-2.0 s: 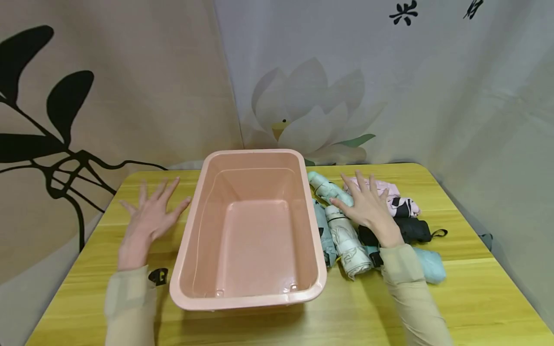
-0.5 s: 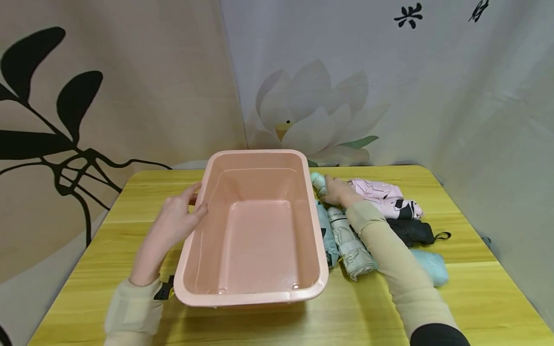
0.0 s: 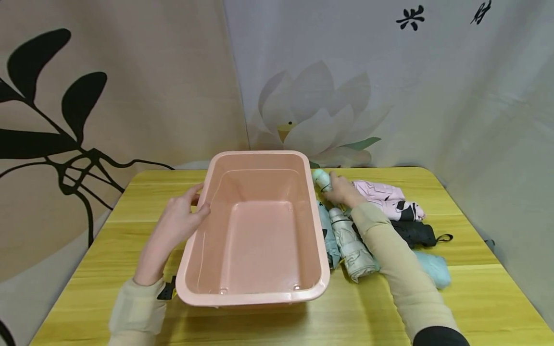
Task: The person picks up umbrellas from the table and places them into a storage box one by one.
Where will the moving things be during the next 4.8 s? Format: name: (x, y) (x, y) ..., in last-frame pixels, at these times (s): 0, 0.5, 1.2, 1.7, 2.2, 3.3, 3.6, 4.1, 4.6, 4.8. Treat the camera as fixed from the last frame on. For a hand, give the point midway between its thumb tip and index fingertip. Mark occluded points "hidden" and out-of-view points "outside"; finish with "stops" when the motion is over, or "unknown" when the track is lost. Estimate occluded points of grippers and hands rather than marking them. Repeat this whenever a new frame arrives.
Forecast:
mint green folded umbrella with yellow tag: (332, 189) (335, 179) (326, 149) (304, 144) (268, 162) (244, 231) (237, 242) (235, 253) stops
right hand: (321, 183) (325, 167) (315, 139) (290, 135) (254, 161) (234, 238) (226, 249) (224, 265) (224, 268) (226, 271)

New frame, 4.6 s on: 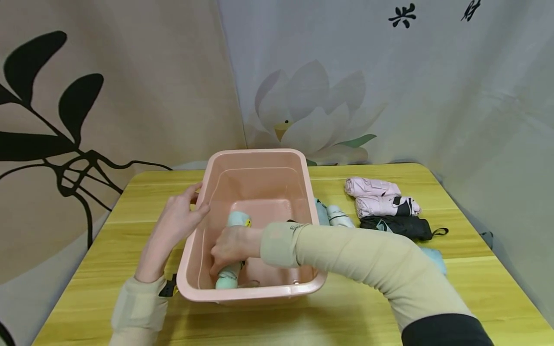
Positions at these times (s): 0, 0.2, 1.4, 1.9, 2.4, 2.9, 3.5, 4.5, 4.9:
right hand: (223, 265) (225, 268) (219, 229) (227, 213) (267, 174) (308, 167) (310, 201) unknown

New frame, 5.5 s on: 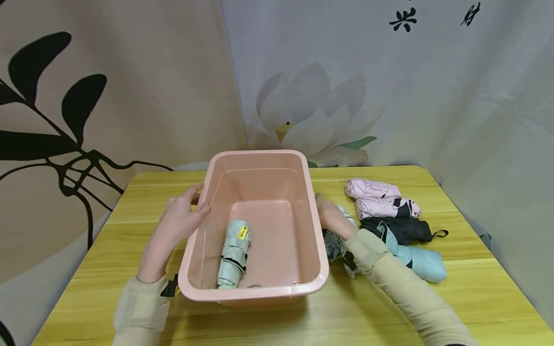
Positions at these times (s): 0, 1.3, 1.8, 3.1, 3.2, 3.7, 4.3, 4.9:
gray-blue folded umbrella with black patch: (330, 233) (335, 201) (337, 189) (313, 165) (310, 166) (291, 166) (267, 185) (256, 216)
right hand: (306, 208) (324, 179) (325, 164) (291, 148) (289, 149) (273, 161) (247, 191) (242, 231)

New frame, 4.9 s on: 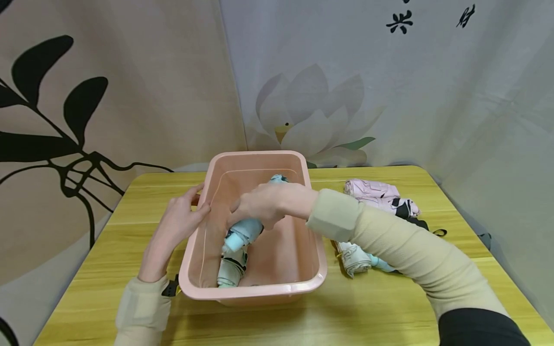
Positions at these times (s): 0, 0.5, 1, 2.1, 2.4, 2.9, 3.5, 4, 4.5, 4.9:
gray-blue folded umbrella with black patch: (255, 214) (253, 233) hidden (259, 257) stops
white folded umbrella with round handle: (351, 253) (351, 253) (351, 253) (351, 253) (351, 253) (351, 253) (351, 253) (351, 253) (351, 253) (348, 241)
right hand: (242, 230) (242, 250) unknown

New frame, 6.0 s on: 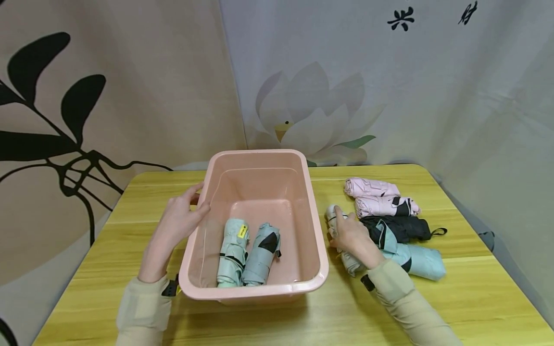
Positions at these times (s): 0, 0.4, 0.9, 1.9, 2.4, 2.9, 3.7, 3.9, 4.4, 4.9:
white folded umbrella with round handle: (345, 240) (344, 240) (343, 239) (343, 228) (342, 222) (343, 216) (346, 207) (346, 205) (347, 198) (348, 191)
right hand: (329, 224) (327, 224) (326, 222) (330, 211) (329, 206) (330, 200) (334, 190) (334, 186) (336, 179) (336, 173)

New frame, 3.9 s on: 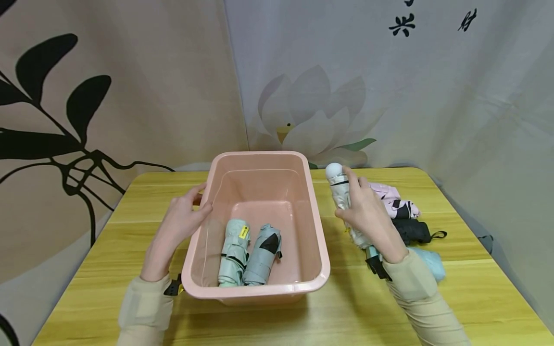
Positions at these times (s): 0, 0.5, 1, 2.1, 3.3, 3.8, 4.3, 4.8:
white folded umbrella with round handle: (347, 207) (349, 200) (350, 193) (340, 182) (312, 177) (297, 189) (280, 199) (263, 210)
right hand: (336, 188) (337, 181) (338, 175) (326, 167) (289, 175) (275, 190) (256, 209) (243, 218)

